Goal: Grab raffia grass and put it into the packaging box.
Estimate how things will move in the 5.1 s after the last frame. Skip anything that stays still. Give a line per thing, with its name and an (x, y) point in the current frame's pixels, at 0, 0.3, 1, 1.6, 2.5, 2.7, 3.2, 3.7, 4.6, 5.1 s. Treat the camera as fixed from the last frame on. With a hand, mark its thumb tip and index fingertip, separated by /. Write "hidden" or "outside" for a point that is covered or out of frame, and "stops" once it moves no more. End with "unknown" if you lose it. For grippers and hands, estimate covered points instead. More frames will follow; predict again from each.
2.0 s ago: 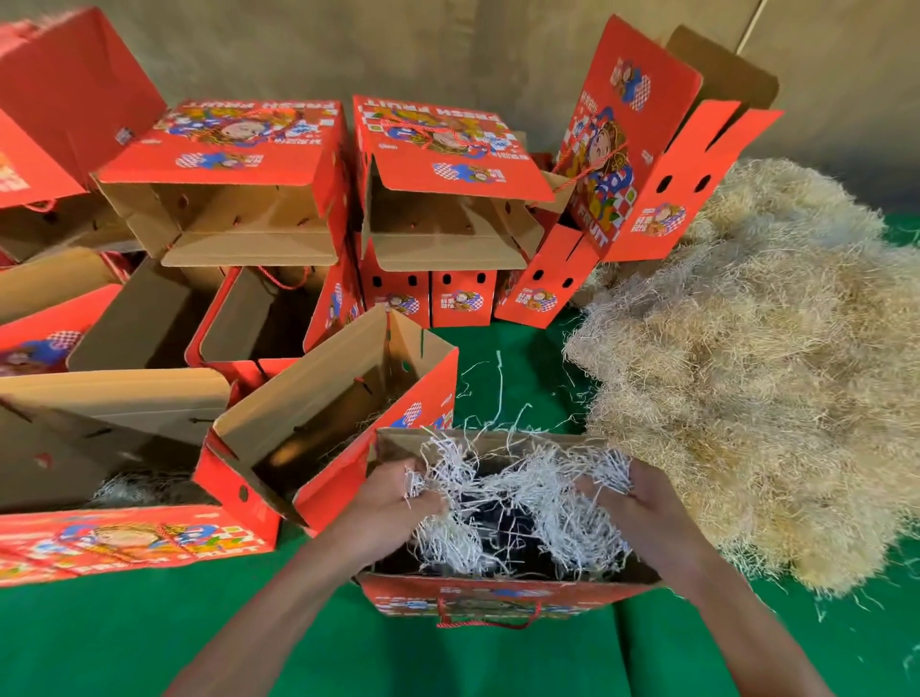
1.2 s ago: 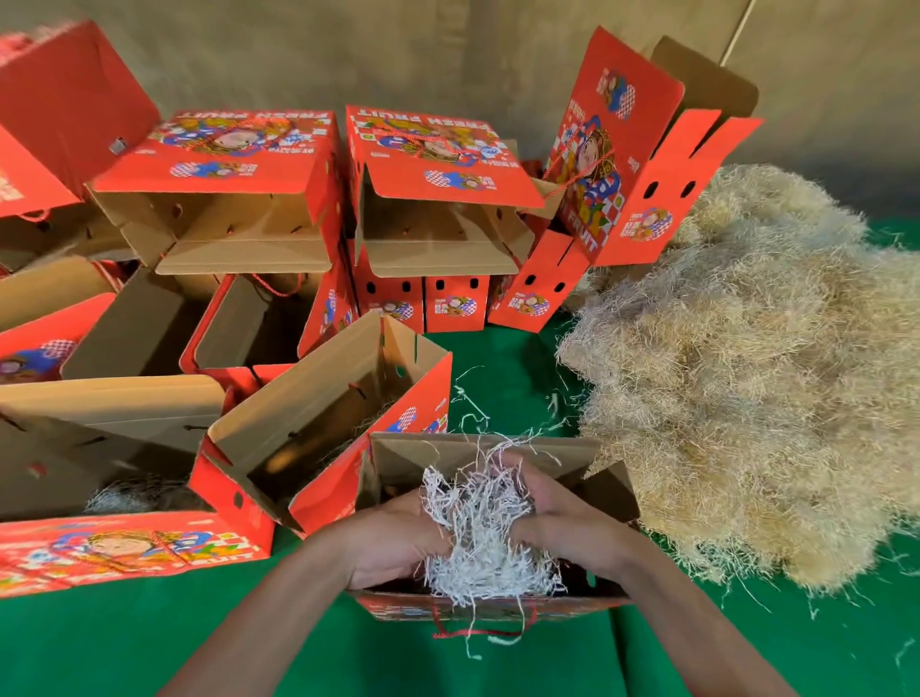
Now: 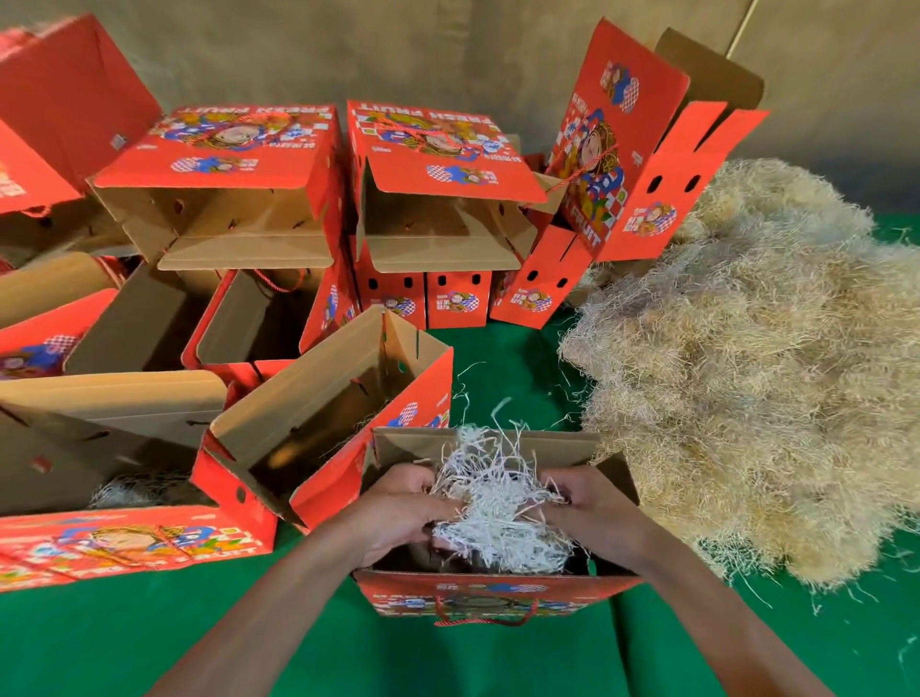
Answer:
bunch of pale raffia grass: (496, 506) (494, 512) (499, 513) (493, 524) (499, 519) (504, 513) (490, 515) (476, 533) (476, 563) (475, 567)
left hand: (464, 505)/(450, 488) (412, 503)/(416, 483) (494, 501)/(488, 482) (448, 517)/(416, 497) (463, 503)/(424, 518) (491, 461)/(468, 475) (436, 519)/(429, 471) (441, 525)/(443, 471) (426, 590)/(459, 521) (438, 570)/(442, 542)
right hand: (524, 512)/(520, 509) (571, 513)/(577, 485) (510, 512)/(505, 512) (572, 522)/(554, 506) (562, 510)/(550, 488) (548, 479)/(535, 460) (572, 535)/(546, 510) (524, 510)/(525, 514) (509, 595)/(498, 537) (509, 549)/(497, 541)

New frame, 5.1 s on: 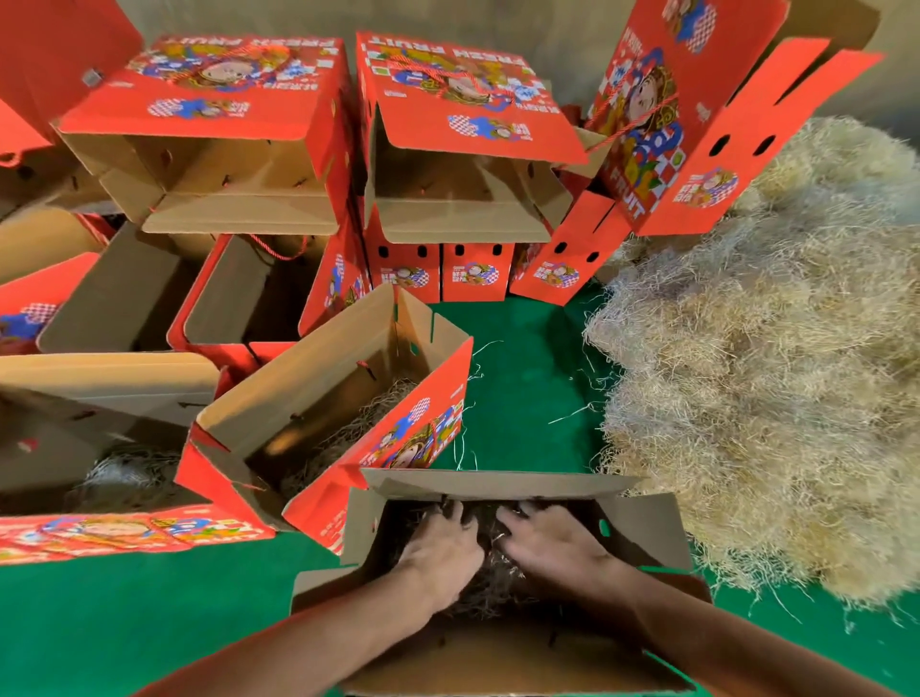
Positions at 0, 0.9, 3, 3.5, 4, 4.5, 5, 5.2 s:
bunch of pale raffia grass: (486, 572) (476, 561) (488, 571) (486, 563) (488, 571) (479, 566) (471, 557) (478, 563)
left hand: (446, 571)/(451, 540) (422, 555)/(431, 546) unknown
right hand: (524, 557)/(511, 546) (497, 568)/(473, 548) (527, 532)/(520, 520) (521, 574)/(521, 551) (509, 523)/(522, 522) (554, 584)/(557, 569) (505, 555)/(485, 533) (541, 545)/(540, 541)

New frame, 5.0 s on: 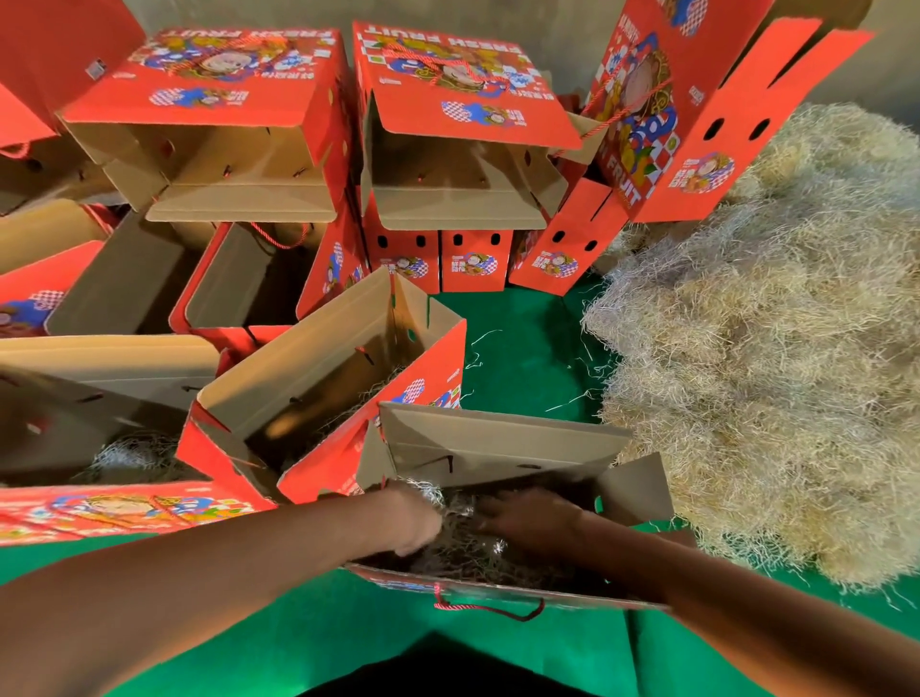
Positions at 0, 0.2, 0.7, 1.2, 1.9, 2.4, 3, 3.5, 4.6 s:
red fruit gift box with rope handle: (509, 514) (509, 514) (506, 500) (514, 500) (520, 490) stops
bunch of pale raffia grass: (467, 537) (474, 543) (490, 523) stops
bunch of pale raffia grass: hidden hidden hidden hidden (642, 396) (608, 340) (586, 324) (504, 254) (527, 281)
left hand: (394, 533)/(399, 531) (388, 551)/(386, 548) (497, 452)/(497, 455) (559, 417)/(591, 400) (558, 411)/(579, 400) (575, 382)/(563, 386) (589, 324)/(563, 292) (499, 226)/(445, 232) (538, 254)/(477, 239)
right hand: (500, 535)/(481, 515) (535, 526)/(536, 523) (542, 394)/(549, 417) (654, 411)/(658, 365) (629, 399)/(647, 375) (626, 286)/(626, 308) (620, 257)/(603, 274) (575, 342)/(578, 365) (567, 275)/(579, 272)

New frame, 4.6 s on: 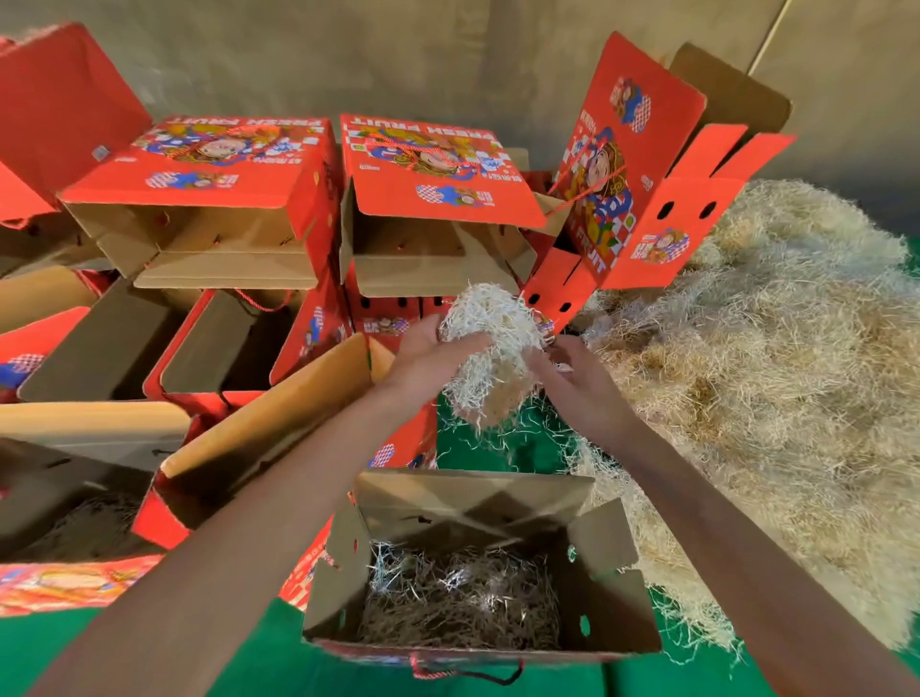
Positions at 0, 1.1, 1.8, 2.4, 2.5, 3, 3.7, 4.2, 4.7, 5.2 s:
bunch of pale raffia grass: (460, 598) (425, 604) (437, 578) hidden hidden hidden hidden hidden hidden hidden
bunch of pale raffia grass: (492, 352) (469, 367) (476, 382) (478, 383) (481, 378) (471, 358) (487, 354) (468, 444) (465, 521) (464, 536)
left hand: (497, 330)/(447, 310) (460, 353)/(415, 323) (464, 368)/(431, 333) (440, 327)/(465, 343) (439, 314)/(454, 335) (428, 330)/(432, 337) (486, 332)/(437, 335) (462, 407)/(446, 402) (449, 480)/(439, 457) (448, 503)/(420, 513)
right hand: (526, 349)/(542, 343) (450, 623)/(415, 616) (475, 555)/(465, 553) (517, 336)/(525, 313) (501, 345)/(512, 318) (559, 313)/(556, 322) (504, 317)/(494, 341) (490, 404)/(491, 434) (470, 527)/(473, 468) (513, 527)/(503, 525)

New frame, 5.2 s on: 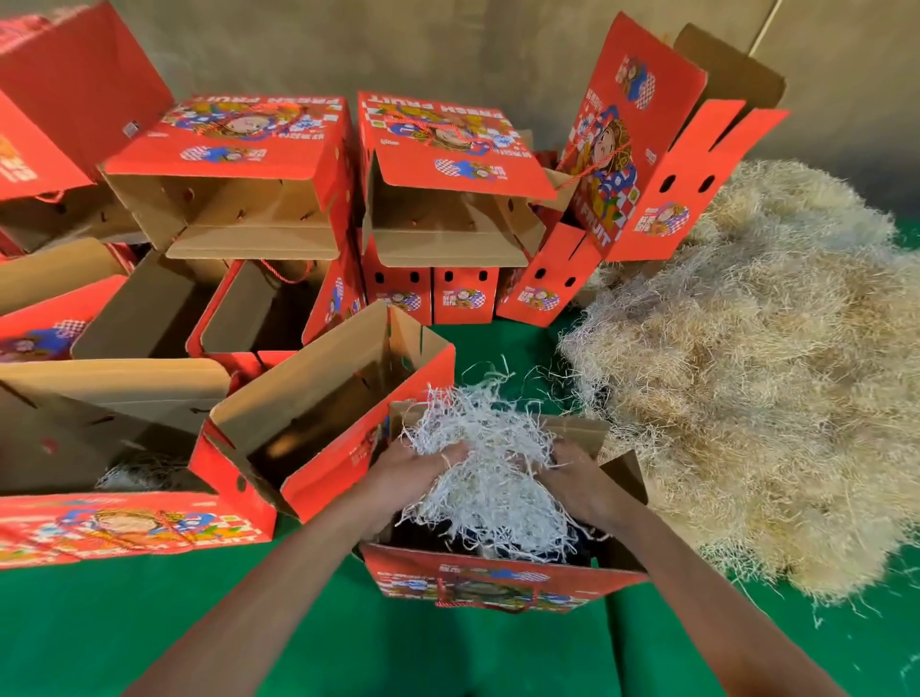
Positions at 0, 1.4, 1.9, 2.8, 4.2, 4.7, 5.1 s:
bunch of pale raffia grass: (486, 474) (503, 497) (489, 505) (477, 528) (483, 540) (484, 547) (462, 538)
left hand: (473, 442)/(444, 457) (438, 494)/(426, 468) (452, 524)/(442, 476) (411, 505)/(415, 508) (453, 520)/(451, 520) (431, 545)/(441, 536) (457, 510)/(464, 508)
right hand: (530, 467)/(521, 465) (557, 495)/(547, 464) (516, 514)/(529, 470) (543, 503)/(539, 509) (514, 545)/(527, 530) (520, 539)/(507, 524) (506, 549)/(503, 524)

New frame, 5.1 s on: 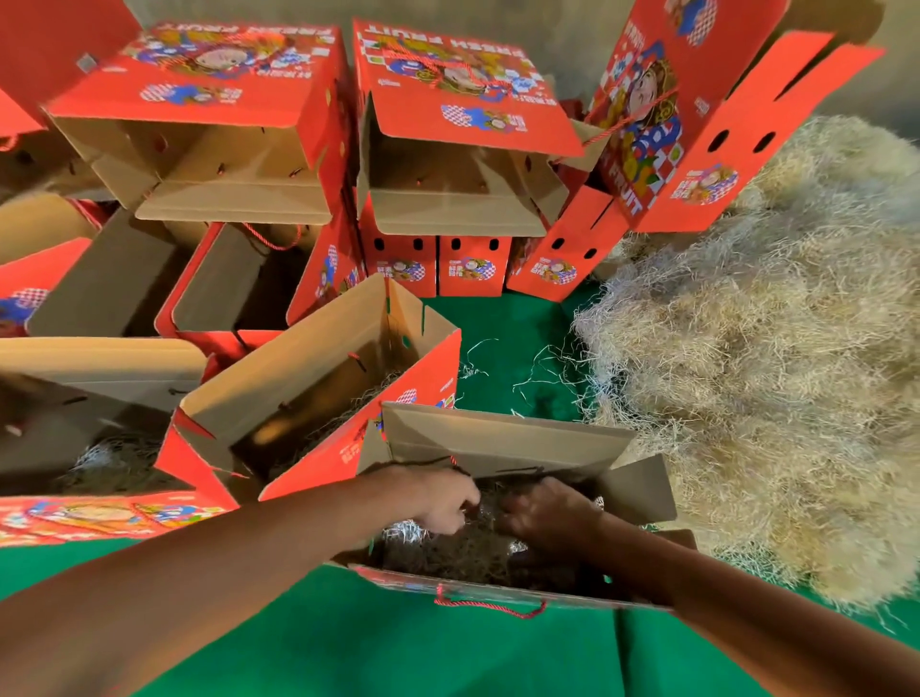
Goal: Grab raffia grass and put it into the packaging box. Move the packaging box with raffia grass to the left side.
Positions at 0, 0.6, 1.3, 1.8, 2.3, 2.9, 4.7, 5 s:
red fruit gift box with rope handle: (510, 512) (510, 512) (510, 512) (510, 512) (510, 512) (514, 513) (607, 516) (582, 487)
red fruit gift box with rope handle: (316, 395) (316, 395) (316, 395) (316, 395) (316, 395) (316, 395) hidden (302, 486)
bunch of pale raffia grass: (463, 539) (483, 538) (478, 536) (478, 541) (476, 542) (554, 522) stops
left hand: (458, 508)/(466, 504) (438, 508)/(445, 501) (407, 549)/(409, 541) (425, 531)/(431, 519) (441, 506)/(442, 507) (501, 453)/(494, 457) unknown
right hand: (511, 551)/(508, 522) (526, 577)/(527, 566) (530, 531)/(509, 499) (542, 541)/(539, 533) (536, 564)/(535, 529) (528, 466)/(536, 457) (659, 437)/(658, 421) (621, 420)/(624, 397)

